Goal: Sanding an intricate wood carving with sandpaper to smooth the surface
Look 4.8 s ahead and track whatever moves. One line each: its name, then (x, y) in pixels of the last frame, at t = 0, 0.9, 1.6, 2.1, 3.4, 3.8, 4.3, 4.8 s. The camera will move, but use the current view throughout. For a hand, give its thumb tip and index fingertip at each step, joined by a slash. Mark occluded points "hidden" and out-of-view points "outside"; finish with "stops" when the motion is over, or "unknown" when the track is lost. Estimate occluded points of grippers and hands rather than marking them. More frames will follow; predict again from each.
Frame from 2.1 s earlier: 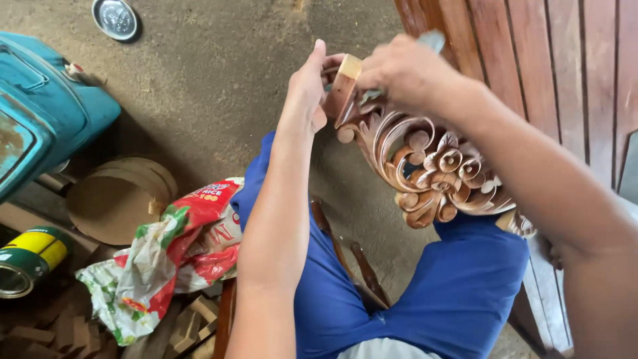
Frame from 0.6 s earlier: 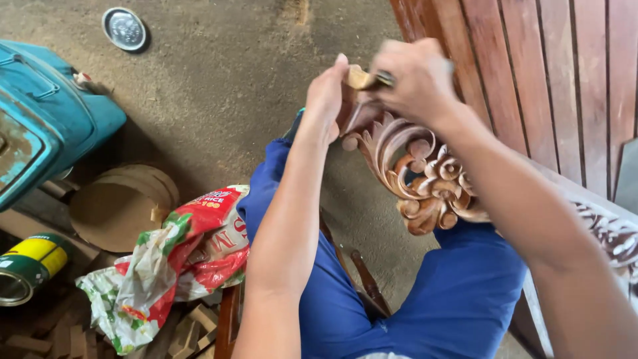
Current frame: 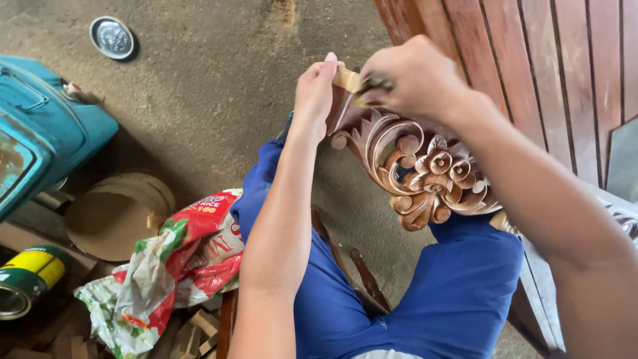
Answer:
carved wooden floral panel: (449, 172) (497, 190) (486, 181) (484, 178) (484, 177) (484, 177) (484, 177) (466, 178)
folded yellow and gray sandpaper: (375, 86) (368, 119) (371, 120) (360, 121) (434, 187) (465, 192) (450, 128) (415, 111)
left hand: (332, 55)/(344, 69) (379, 119)/(362, 120) (379, 114)/(376, 122) (370, 119)/(363, 119) (430, 178)/(425, 155) (458, 175)/(459, 161) (330, 80)/(324, 76) (332, 87)/(328, 84)
right hand: (360, 98)/(361, 85) (499, 127)/(505, 118) (519, 121)/(511, 129) (520, 122)/(516, 127) (422, 218)/(442, 185) (459, 194)/(459, 184) (437, 127)/(452, 122) (401, 115)/(424, 112)

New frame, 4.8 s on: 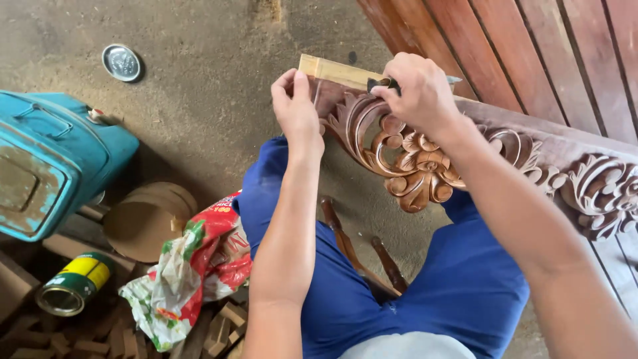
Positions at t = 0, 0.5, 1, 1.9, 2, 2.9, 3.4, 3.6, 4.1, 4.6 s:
carved wooden floral panel: (454, 148) (456, 145) (455, 143) (451, 147) (455, 143) (457, 148) (456, 147) (457, 149) (467, 149) (465, 147)
folded yellow and gray sandpaper: (387, 86) (430, 88) (424, 89) (380, 68) (389, 83) (427, 187) (403, 174) (415, 178) (446, 187) (473, 175)
left hand: (297, 75)/(296, 73) (290, 77)/(294, 72) (287, 75)/(293, 74) (280, 75)/(295, 74) (280, 77)/(295, 72) (287, 74)/(297, 73) (295, 75)/(298, 69) (296, 75)/(298, 69) (297, 76)/(299, 71) (302, 72)/(299, 66)
right hand: (374, 92)/(395, 85) (414, 93)/(426, 88) (417, 78)/(414, 90) (371, 75)/(370, 69) (381, 87)/(379, 88) (373, 159)/(365, 155) (368, 143)/(360, 128) (390, 182)/(379, 175) (405, 184)/(388, 165) (424, 181)/(407, 174)

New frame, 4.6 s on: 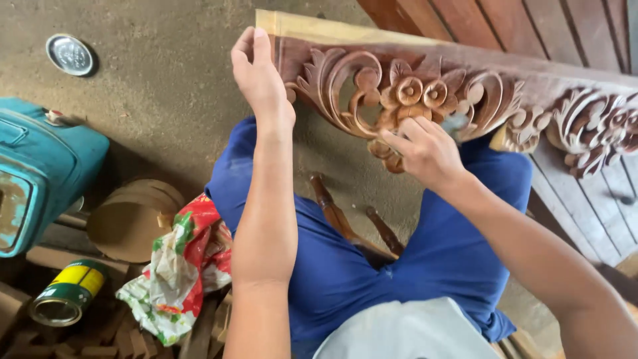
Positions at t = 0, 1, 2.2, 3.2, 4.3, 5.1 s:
carved wooden floral panel: (439, 96) (468, 102) (452, 100) (445, 96) (450, 99) (462, 100)
folded yellow and gray sandpaper: (451, 126) (473, 150) (416, 52) (517, 1) (473, 51) (504, 119)
left hand: (255, 35)/(253, 30) (408, 116)/(402, 75) (297, 14)/outside (510, 243)/(548, 254) (415, 172)/(424, 171) (430, 149)/(437, 104)
right hand: (402, 140)/(383, 134) (459, 135)/(468, 122) (403, 59)/(408, 59) (435, 53)/(435, 50) (455, 62)/(458, 65) (473, 90)/(480, 89)

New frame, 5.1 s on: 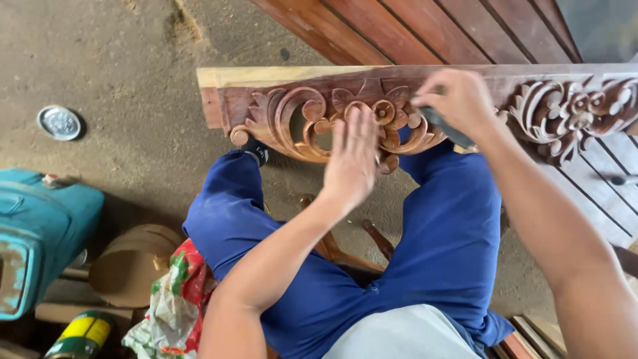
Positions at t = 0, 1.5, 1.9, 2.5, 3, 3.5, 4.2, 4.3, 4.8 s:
folded yellow and gray sandpaper: (446, 125) (360, 151) (343, 133) (370, 93) (369, 115) (364, 174) (393, 207) (397, 173) (387, 157)
left hand: (379, 162)/(377, 120) (220, 86)/(186, 74) (228, 89)/(189, 75) (231, 86)/(189, 71) (246, 78)/(195, 64) (347, 115)/(325, 74) (387, 209)/(388, 201) (343, 195)/(355, 198) (304, 163)/(311, 159)
right hand: (411, 102)/(419, 99) (380, 161)/(362, 143) (337, 155)/(338, 122) (382, 126)/(383, 87) (381, 152)/(352, 107) (357, 190)/(343, 174) (395, 216)/(389, 220) (404, 187)/(398, 186) (363, 173)/(353, 169)

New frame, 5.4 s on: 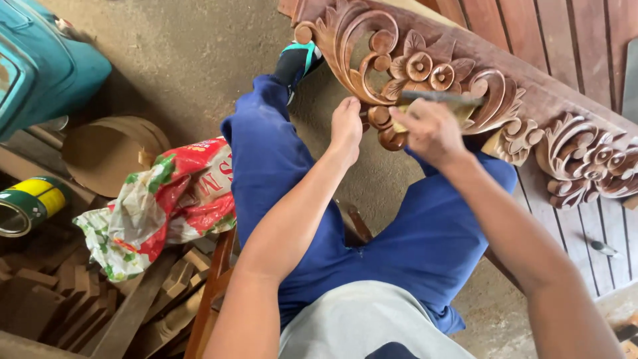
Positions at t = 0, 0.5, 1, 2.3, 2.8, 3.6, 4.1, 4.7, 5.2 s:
folded yellow and gray sandpaper: (437, 108) (443, 107) (427, 126) (448, 122) (432, 80) (415, 144) (462, 141) (541, 135) (430, 202)
left hand: (355, 99)/(364, 99) (358, 101)/(368, 100) (357, 101)/(367, 100) (351, 102)/(363, 101) (307, 93)/(323, 85) (307, 80)/(319, 69) (319, 84)/(322, 74) (396, 175)/(412, 137) (432, 193)/(437, 188)
right hand: (414, 117)/(394, 115) (426, 121)/(405, 118) (397, 136)/(387, 126) (429, 145)/(410, 132) (451, 99)/(422, 93) (408, 176)/(402, 177) (442, 167)/(432, 160) (517, 158)/(523, 138) (439, 196)/(445, 179)

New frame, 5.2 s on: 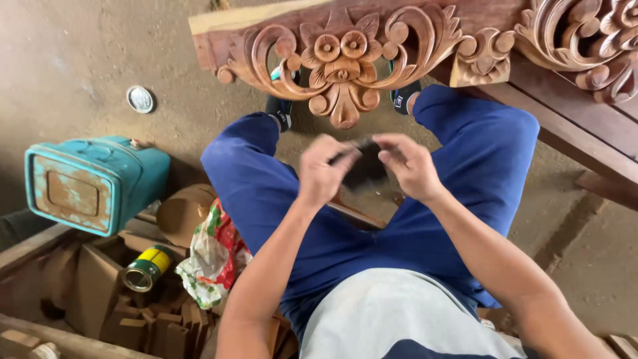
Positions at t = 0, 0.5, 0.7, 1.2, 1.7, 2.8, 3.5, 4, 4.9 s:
folded yellow and gray sandpaper: (364, 165) (324, 102) (326, 101) (305, 88) (324, 50) (338, 77) (316, 77) (321, 88) (345, 102)
left hand: (359, 155)/(356, 150) (356, 128)/(353, 112) (350, 121)/(350, 108) (349, 123)/(331, 77) (323, 80)/(338, 67) (339, 94)/(358, 90) (328, 92)/(342, 85) (357, 104)/(357, 104) (364, 123)/(381, 108)
right hand: (376, 155)/(373, 138) (407, 117)/(404, 110) (402, 122)/(397, 114) (401, 126)/(395, 120) (368, 139)/(371, 134) (354, 148)/(356, 143) (360, 146)/(363, 143) (358, 152)/(363, 150) (362, 168)/(366, 165)

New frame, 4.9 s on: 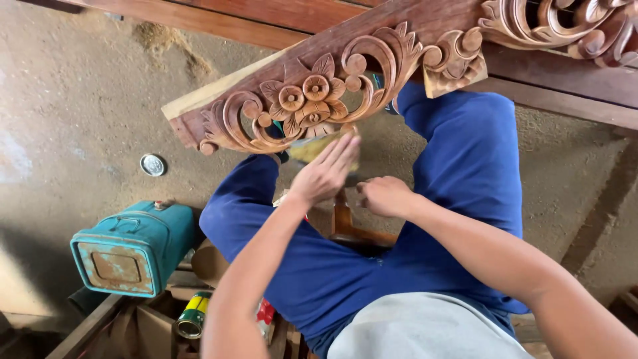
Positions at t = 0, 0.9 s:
folded yellow and gray sandpaper: (321, 151) (365, 199)
left hand: (344, 166)/(358, 147) (346, 190)/(351, 191)

